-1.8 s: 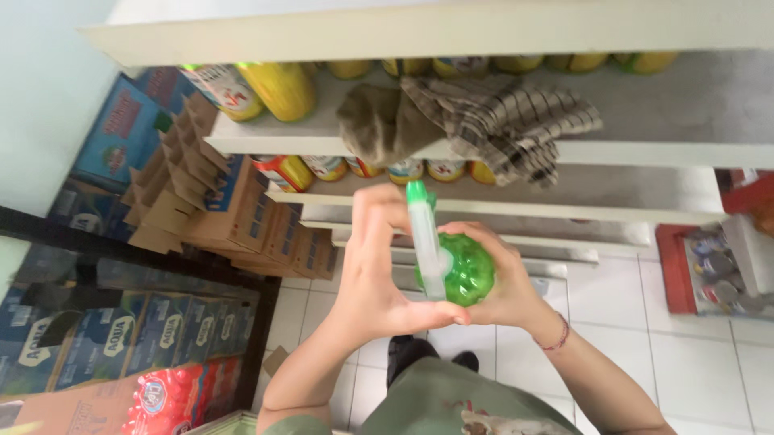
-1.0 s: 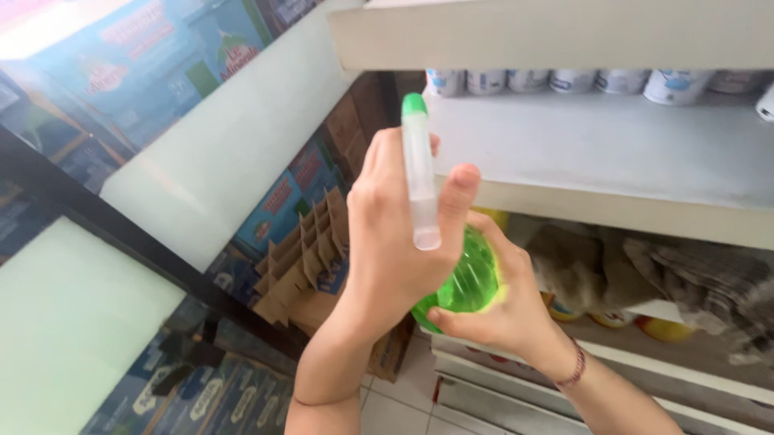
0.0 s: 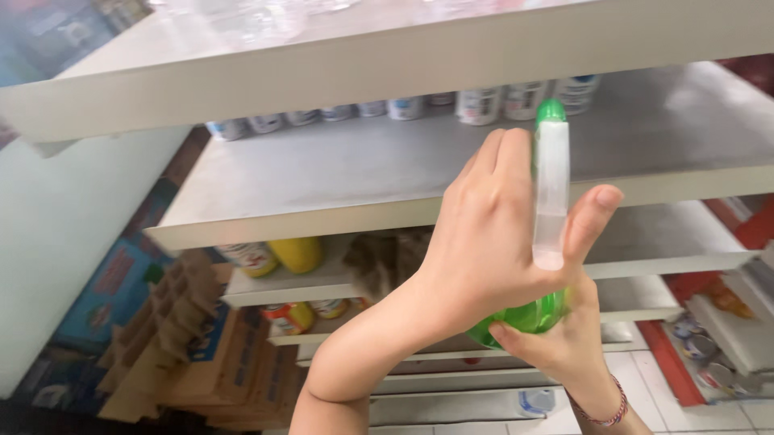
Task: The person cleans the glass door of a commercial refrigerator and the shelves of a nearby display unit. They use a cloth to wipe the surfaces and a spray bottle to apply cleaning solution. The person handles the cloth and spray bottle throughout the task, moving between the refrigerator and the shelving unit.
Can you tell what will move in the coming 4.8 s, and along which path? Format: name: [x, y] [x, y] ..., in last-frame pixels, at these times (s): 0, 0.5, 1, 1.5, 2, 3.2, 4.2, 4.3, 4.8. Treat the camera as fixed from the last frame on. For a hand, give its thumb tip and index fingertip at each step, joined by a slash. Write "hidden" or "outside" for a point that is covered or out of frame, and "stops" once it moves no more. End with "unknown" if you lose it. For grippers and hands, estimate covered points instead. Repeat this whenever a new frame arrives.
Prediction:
green spray bottle: [532, 308] [745, 313] [696, 366] [520, 376] [344, 382] [387, 414] outside outside [535, 430]
left hand: [615, 203]/[532, 185] outside outside/[734, 264] [529, 295]/[499, 275] [322, 310]/[295, 295] [404, 377]/[385, 341] [680, 384]/[662, 359] [661, 384]/[647, 368] [535, 370]/[524, 358]
right hand: [498, 322]/[515, 252] [679, 317]/[702, 258] [651, 370]/[666, 323] [491, 393]/[492, 333] [332, 407]/[338, 336] outside/[377, 401] outside/[629, 408] outside/[617, 411] outside/[516, 397]

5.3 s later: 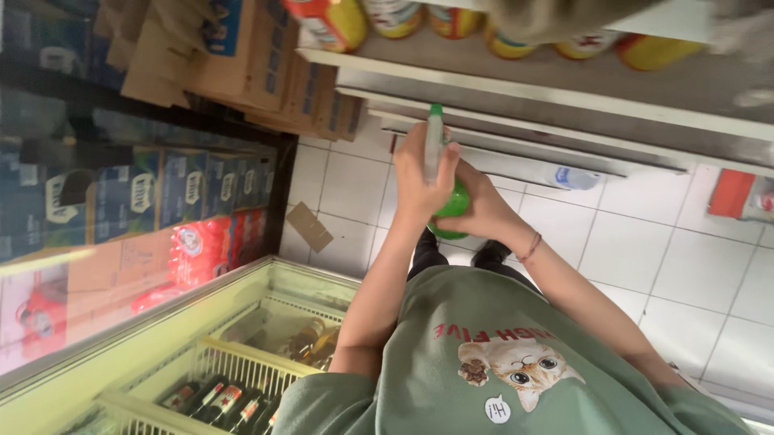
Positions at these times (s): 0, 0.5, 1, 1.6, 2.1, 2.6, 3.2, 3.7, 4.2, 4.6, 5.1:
green spray bottle: [449, 201] [351, 189] [405, 205] [516, 233] [600, 255] outside outside outside stops
olive-brown cloth: [556, 14] [556, 14] [556, 14] [556, 14] [556, 14] [556, 14] [556, 14] [556, 14] outside [465, 73] [372, 70]
left hand: [454, 146]/[444, 136] [342, 136]/[339, 133] [420, 155]/[415, 154] [579, 204]/[560, 194] [681, 233]/[661, 222] [751, 280]/outside outside/[759, 110] [686, 158]/[672, 113] [551, 12]/outside [374, 42]/[380, 47] [191, 60]/outside
right hand: [436, 224]/[435, 163] [348, 211]/[341, 166] [397, 217]/[410, 181] [499, 235]/[520, 209] [584, 253]/[610, 230] [726, 279]/[747, 245] outside outside [603, 124]/[621, 121] [518, 70]/outside unknown

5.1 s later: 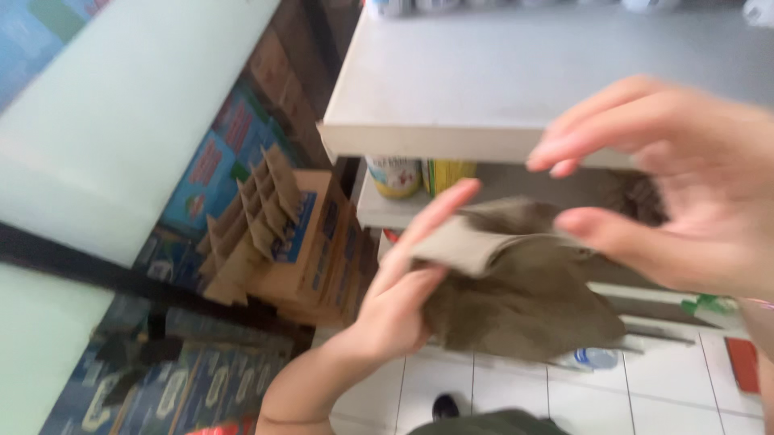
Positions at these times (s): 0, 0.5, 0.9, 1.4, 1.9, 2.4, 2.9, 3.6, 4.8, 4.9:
olive-brown cloth: [514, 284] outside outside outside [515, 132] [443, 138] outside outside outside outside
left hand: [430, 283]/[456, 190] [392, 27]/outside [496, 53]/outside [448, 104]/outside [511, 207]/[427, 2] [403, 181]/[350, 78] outside outside outside outside
right hand: [573, 211]/[574, 149] [736, 77]/outside outside [547, 103]/outside [549, 142]/[476, 49] [594, 82]/outside outside outside unknown

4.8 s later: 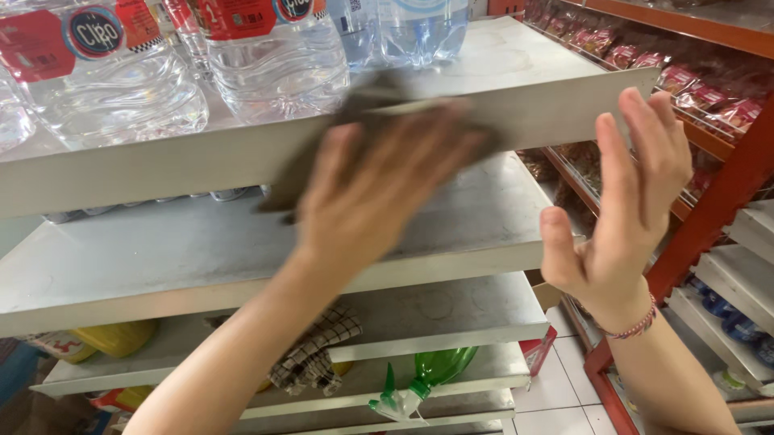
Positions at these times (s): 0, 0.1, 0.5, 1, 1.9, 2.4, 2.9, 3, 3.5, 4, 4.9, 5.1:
olive-brown cloth: [375, 139] [284, 160] [434, 122] [314, 137] outside outside outside [41, 321] [162, 301] [265, 286] [502, 248] [517, 249]
left hand: [411, 170]/[452, 138] [326, 174]/[330, 122] [476, 148]/[521, 89] [380, 167]/[398, 135] outside outside [29, 342]/outside [75, 326]/[43, 303] [176, 324]/[182, 304] [283, 319]/[295, 297] [524, 285]/[567, 257] [531, 279]/[578, 263]
right hand: [550, 202]/[606, 121] [547, 205]/[614, 114] [554, 217]/[630, 118] [369, 249]/[406, 152] [6, 329]/[6, 242] [127, 378]/[160, 306] [159, 380]/[183, 315] [155, 379]/[173, 314] [193, 377]/[216, 320] [295, 353]/[334, 306] [523, 347]/[560, 305] [533, 343]/[568, 297]

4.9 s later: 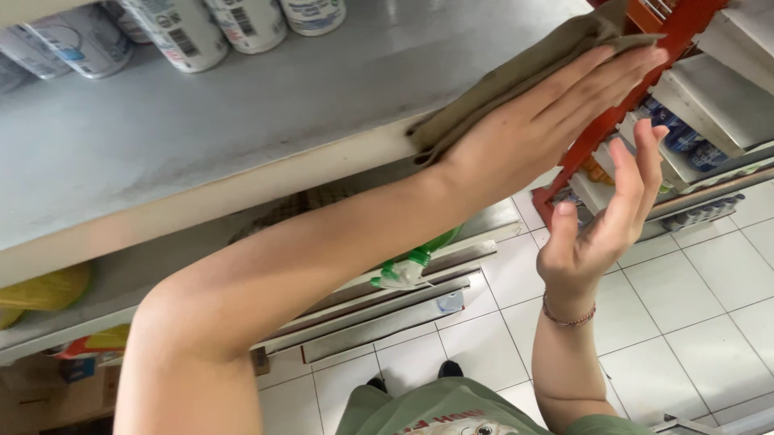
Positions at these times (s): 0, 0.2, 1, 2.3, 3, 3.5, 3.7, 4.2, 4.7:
olive-brown cloth: [526, 79] [545, 77] [432, 222] [391, 219] [226, 283] [131, 309] [98, 323] [41, 412] [190, 340]
checkered cloth: [290, 211] [290, 211] [290, 211] [290, 211] [262, 227] [269, 244] stops
left hand: [550, 124]/[622, 75] [557, 115]/[634, 81] [463, 284]/[526, 241] [414, 241]/[437, 219] [273, 284]/[286, 275] [159, 312]/[160, 293] [111, 327]/[92, 311] [56, 406]/outside [220, 336]/[160, 343]
right hand: [568, 197]/[617, 139] [573, 189]/[624, 127] [558, 201]/[590, 148] [408, 267]/[401, 235] [277, 281]/[278, 247] [217, 338]/[213, 295] [195, 352]/[183, 315] [200, 362]/[183, 337] [245, 361]/[228, 336]

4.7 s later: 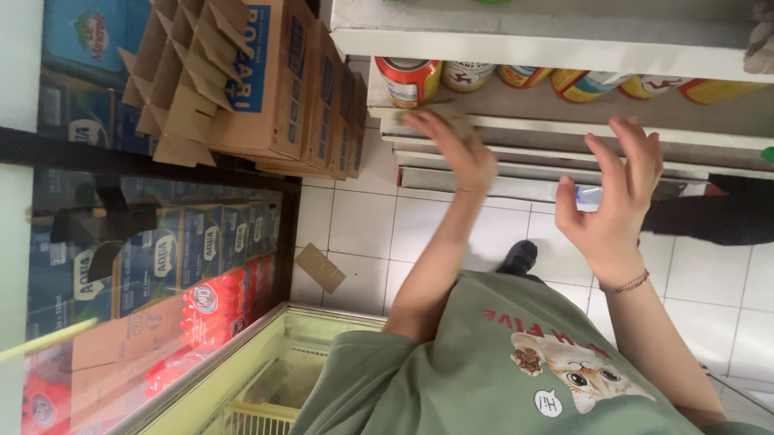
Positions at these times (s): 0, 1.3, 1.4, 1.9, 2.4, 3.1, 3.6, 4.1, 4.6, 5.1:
olive-brown cloth: [445, 123] [565, 126] [581, 132] [678, 154] outside [569, 140] [404, 115] [518, 146] [712, 168] outside
checkered cloth: [761, 36] [761, 36] [761, 36] [761, 36] [761, 36] [761, 36] [761, 36] [761, 36] outside outside
left hand: [466, 133]/[424, 111] [582, 148]/[622, 132] [601, 152]/[645, 137] [704, 179]/[763, 169] outside [597, 150]/[630, 134] [427, 124]/[458, 116] [521, 177]/[517, 123] outside [771, 141]/outside
right hand: [569, 180]/[587, 142] outside outside outside outside [751, 185]/[762, 177] [557, 168]/[558, 159] [539, 202]/[555, 108] [707, 194]/[765, 162] outside

